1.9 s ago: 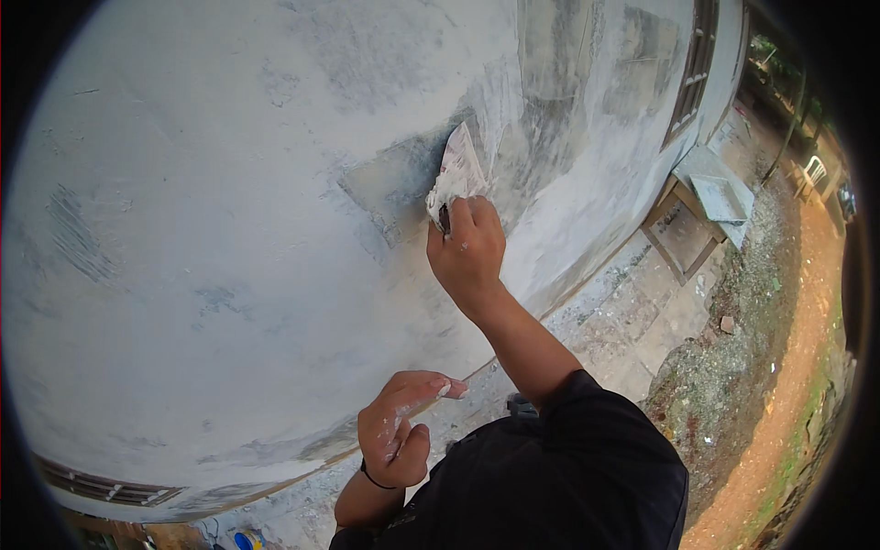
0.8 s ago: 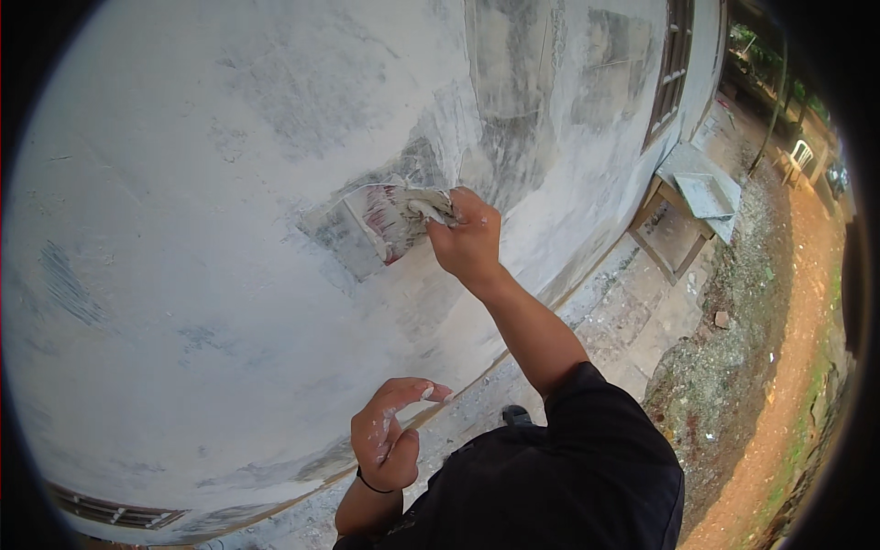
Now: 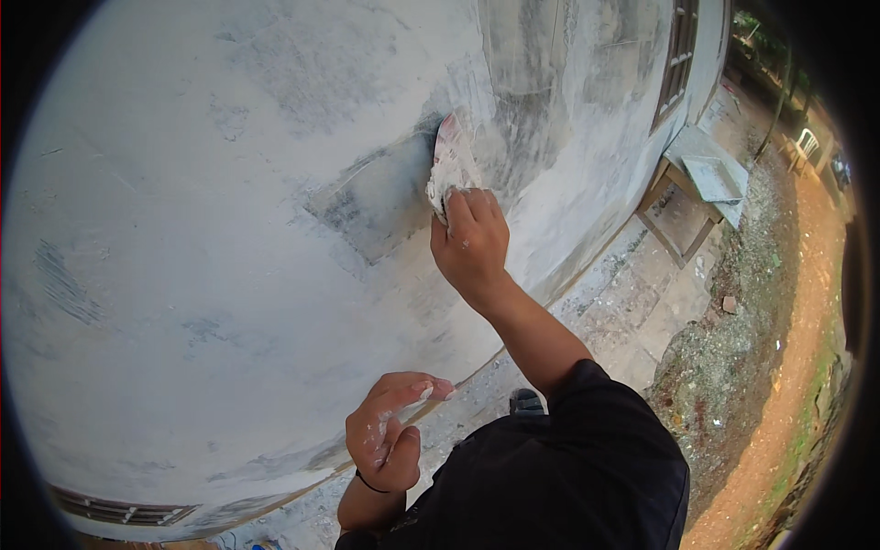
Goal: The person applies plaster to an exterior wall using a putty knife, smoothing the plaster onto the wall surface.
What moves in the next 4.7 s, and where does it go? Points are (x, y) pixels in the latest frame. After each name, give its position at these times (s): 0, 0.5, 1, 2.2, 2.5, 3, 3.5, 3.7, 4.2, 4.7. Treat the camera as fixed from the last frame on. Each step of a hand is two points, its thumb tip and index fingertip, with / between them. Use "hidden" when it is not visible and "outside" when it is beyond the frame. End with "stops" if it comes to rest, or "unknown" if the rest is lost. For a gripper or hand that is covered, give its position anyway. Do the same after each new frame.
plaster-covered red putty knife: (452, 172) (335, 274) (465, 154) (422, 176) (469, 125) (555, 106) (392, 154) (401, 190) (467, 122) (492, 165)
left hand: (409, 436)/(425, 387) (365, 464)/(356, 418) (465, 395)/(491, 339) (418, 432)/(433, 386) (448, 400)/(467, 348) (459, 391)/(481, 336) (400, 438)/(389, 378) (397, 427)/(387, 365) (467, 364)/(478, 299) (414, 415)/(419, 359)
right hand: (444, 213)/(448, 194) (349, 316)/(341, 299) (485, 162)/(487, 149) (437, 204)/(434, 181) (494, 129)/(490, 112) (563, 121)/(563, 110) (386, 208)/(388, 176) (416, 215)/(414, 188) (497, 128)/(496, 112) (499, 189)/(507, 167)

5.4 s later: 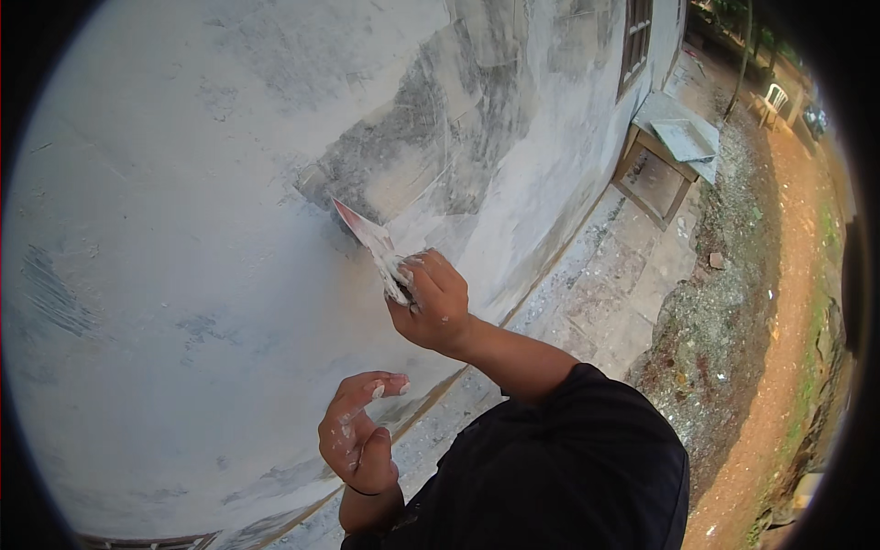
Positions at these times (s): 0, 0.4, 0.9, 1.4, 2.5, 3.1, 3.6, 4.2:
plaster-covered red putty knife: (384, 253) (423, 182) (512, 155) (363, 217) (492, 98) (362, 149) (349, 256) (409, 213)
left hand: (385, 435)/(372, 383) (441, 371)/(443, 308) (445, 367)/(453, 300) (376, 450)/(362, 403) (445, 380)/(454, 317) (373, 456)/(358, 412) (391, 452)/(379, 408) (446, 398)/(454, 340)
right hand: (395, 283)/(395, 268) (456, 186)/(452, 176) (523, 178)/(524, 161) (356, 267)/(357, 253) (515, 99)/(505, 82) (350, 202)/(356, 184) (373, 276)/(366, 261) (439, 208)/(424, 201)

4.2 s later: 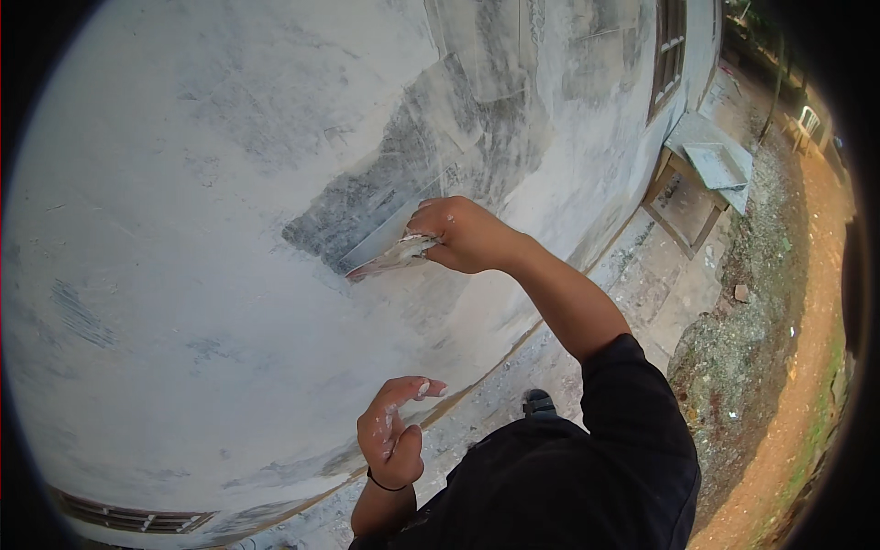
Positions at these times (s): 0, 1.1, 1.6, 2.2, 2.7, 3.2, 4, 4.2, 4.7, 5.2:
plaster-covered red putty knife: (399, 253) (389, 215) (496, 140) (355, 228) (383, 222) (518, 155) (311, 318) (372, 304) (507, 223) (392, 292)
left hand: (413, 432)/(420, 385) (411, 420)/(429, 374) (415, 409)/(433, 363) (366, 460)/(366, 425) (374, 462)/(374, 425) (417, 436)/(435, 391) (378, 470)/(377, 432) (394, 461)/(397, 420) (425, 419)/(435, 372) (358, 457)/(355, 420)
right hand: (429, 248)/(414, 241) (428, 205)/(413, 192) (518, 147)/(509, 130) (347, 270)/(356, 269) (411, 230)/(406, 214) (529, 172)/(534, 164) (336, 338)/(332, 333) (400, 319)/(392, 302) (506, 245)/(515, 246) (382, 318)/(390, 310)

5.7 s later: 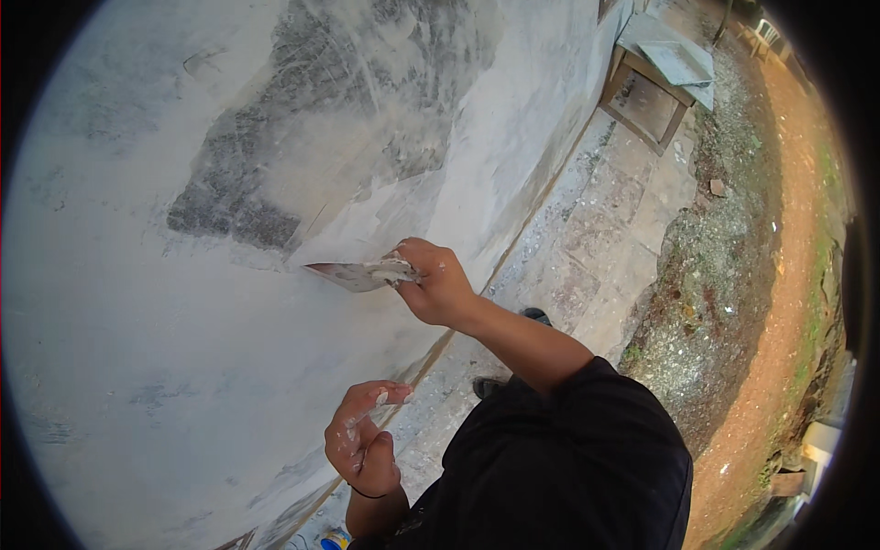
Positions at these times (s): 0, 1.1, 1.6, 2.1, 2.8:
plaster-covered red putty knife: (367, 274) (392, 239) (395, 270) (455, 196) (376, 291)
left hand: (387, 438)/(375, 391) (416, 439)/(412, 391) (428, 395)/(421, 339) (422, 271)/(423, 206) (309, 330)/(328, 299)
right hand: (401, 279)/(387, 266) (389, 278)/(389, 256) (424, 281)/(409, 269) (477, 198)/(471, 188) (385, 324)/(382, 308)

